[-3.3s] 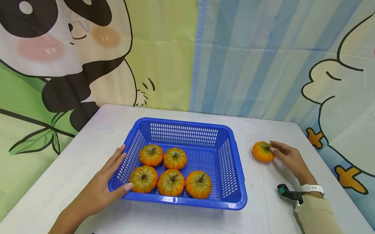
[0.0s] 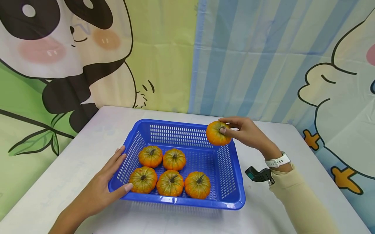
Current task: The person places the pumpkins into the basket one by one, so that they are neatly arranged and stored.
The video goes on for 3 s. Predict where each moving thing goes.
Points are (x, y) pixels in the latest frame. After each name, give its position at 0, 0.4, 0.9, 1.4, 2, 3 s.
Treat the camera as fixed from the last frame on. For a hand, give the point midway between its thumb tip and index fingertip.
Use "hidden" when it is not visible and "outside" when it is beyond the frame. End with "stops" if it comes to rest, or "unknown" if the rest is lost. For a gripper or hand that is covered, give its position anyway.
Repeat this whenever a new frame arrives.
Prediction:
small orange pumpkin: (219, 133) (206, 135) (200, 141) (195, 150) (197, 157) (197, 160)
right hand: (219, 126) (206, 128) (197, 135) (191, 144) (193, 152) (195, 152)

